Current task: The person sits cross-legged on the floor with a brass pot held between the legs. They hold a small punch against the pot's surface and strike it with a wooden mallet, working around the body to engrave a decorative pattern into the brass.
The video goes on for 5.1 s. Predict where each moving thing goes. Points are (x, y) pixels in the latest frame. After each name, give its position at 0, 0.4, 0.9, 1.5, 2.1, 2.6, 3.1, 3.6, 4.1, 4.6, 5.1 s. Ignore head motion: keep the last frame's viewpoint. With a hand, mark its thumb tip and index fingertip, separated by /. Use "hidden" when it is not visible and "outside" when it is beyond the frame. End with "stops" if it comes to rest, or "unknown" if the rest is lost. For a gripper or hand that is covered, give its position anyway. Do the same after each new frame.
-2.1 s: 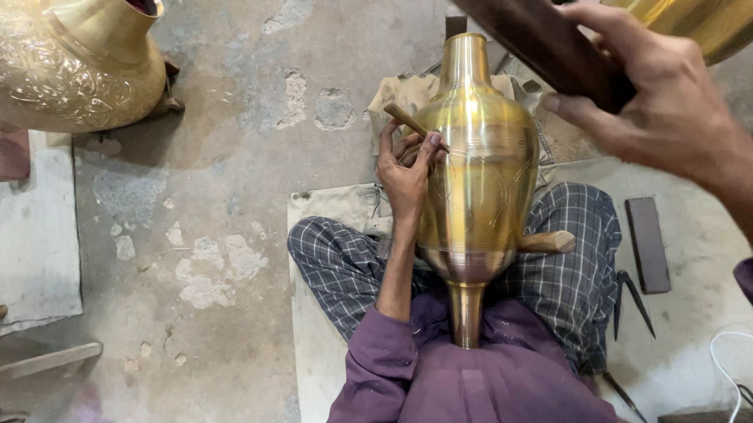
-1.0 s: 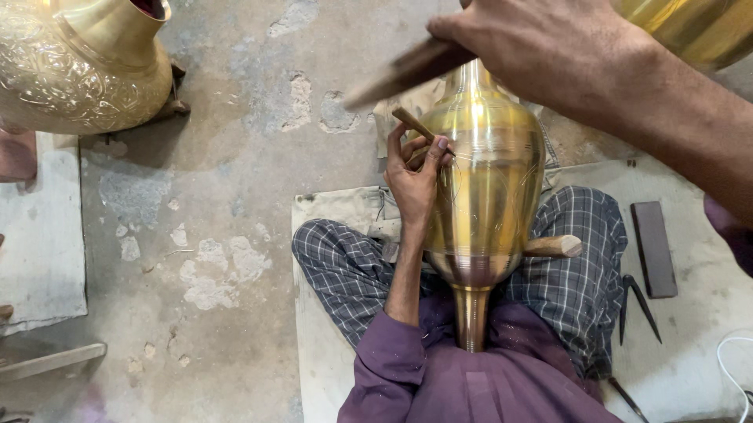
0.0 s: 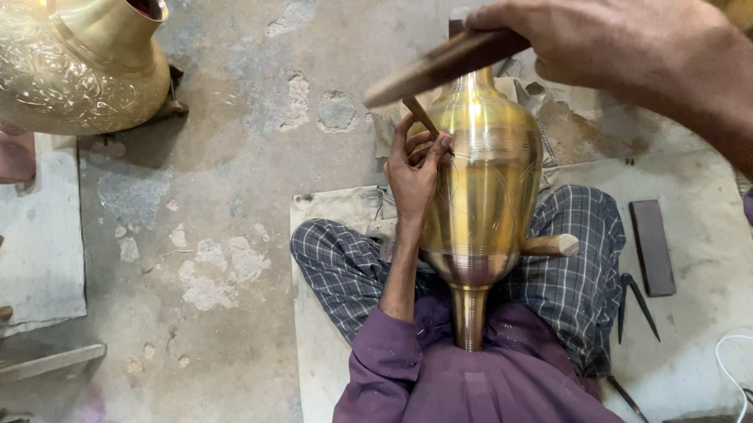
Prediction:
flat wooden mallet: (482, 49) (471, 24) (475, 27) (528, 48) (524, 44) (525, 53) (537, 57) (579, 24) (541, 68) (544, 76) (548, 82)
small metal punch: (427, 123) (431, 123) (436, 123) (441, 124) (444, 123) (446, 125) (450, 125) (449, 128) (451, 128) (456, 130) (459, 132)
left hand: (443, 139)/(418, 111) (447, 138)/(421, 110) (450, 141)/(427, 110) (454, 143)/(431, 108) (455, 142)/(434, 109) (459, 144)/(439, 110) (460, 145)/(444, 111) (459, 146)/(444, 109) (460, 147)/(446, 111) (463, 150)/(451, 113) (463, 151)/(452, 114)
right hand: (535, 36)/(478, 19) (548, 36)/(486, 4) (551, 45)/(497, 14) (574, 57)/(541, 23) (587, 53)/(537, 11) (581, 50)/(531, 13) (588, 54)/(540, 21) (580, 63)/(585, 5) (595, 72)/(547, 18) (580, 82)/(544, 40) (595, 88)/(552, 50)

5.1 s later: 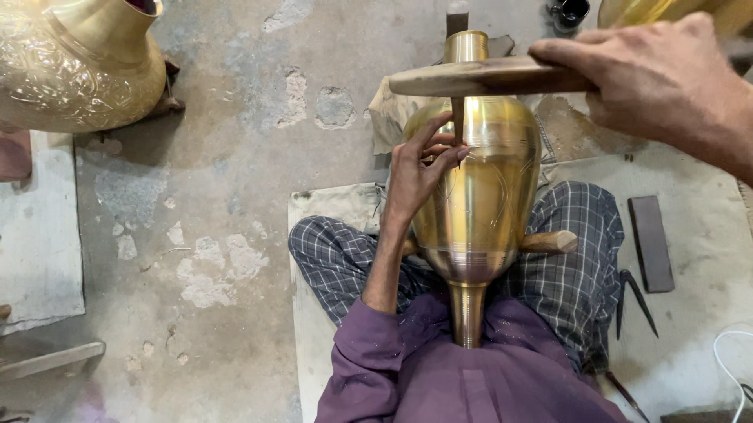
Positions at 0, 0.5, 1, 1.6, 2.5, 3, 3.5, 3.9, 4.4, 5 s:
flat wooden mallet: (547, 78) (545, 84) (544, 90) (551, 81) (572, 70) (592, 78) (606, 86) (569, 121) (571, 125) (597, 99)
small metal punch: (458, 128) (461, 132) (461, 135) (464, 137) (472, 144) (477, 151) (481, 154) (480, 159) stops
left hand: (461, 148)/(451, 110) (463, 152)/(456, 114) (465, 156)/(459, 118) (465, 160)/(463, 121) (467, 169)/(470, 127) (470, 172)/(477, 130) (470, 177)/(479, 138) (470, 180)/(482, 142) (468, 182)/(480, 144) (469, 186)/(481, 148)
right hand: (594, 83)/(551, 44) (589, 93)/(549, 39) (589, 96)/(559, 40) (598, 93)/(566, 48) (586, 118)/(578, 67) (590, 124)/(595, 74) (593, 129)/(595, 88) (612, 136)/(607, 98) (620, 145)/(611, 105) (615, 152)/(609, 106)

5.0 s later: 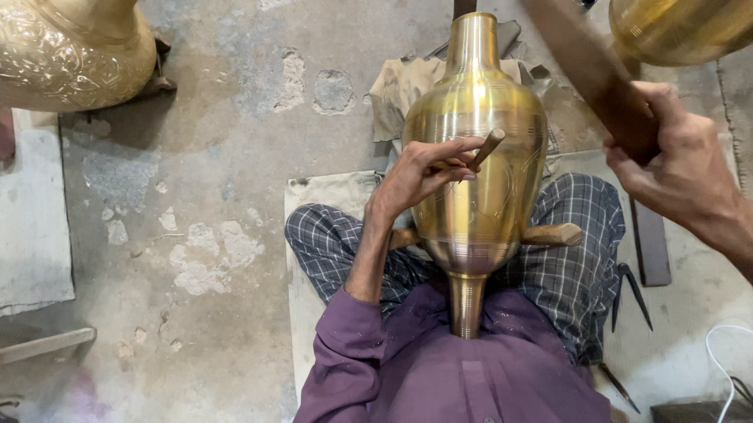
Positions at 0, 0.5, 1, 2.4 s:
flat wooden mallet: (606, 88) (590, 98) (581, 120) (527, 75)
small metal punch: (482, 154) (479, 155) (474, 155) (441, 155)
left hand: (470, 176)/(483, 137) (467, 178)/(480, 140) (464, 178)/(473, 139) (453, 170)/(432, 137)
right hand: (621, 144)/(618, 96) (619, 145)/(614, 100) (624, 146)/(614, 96) (580, 68)/(525, 36)

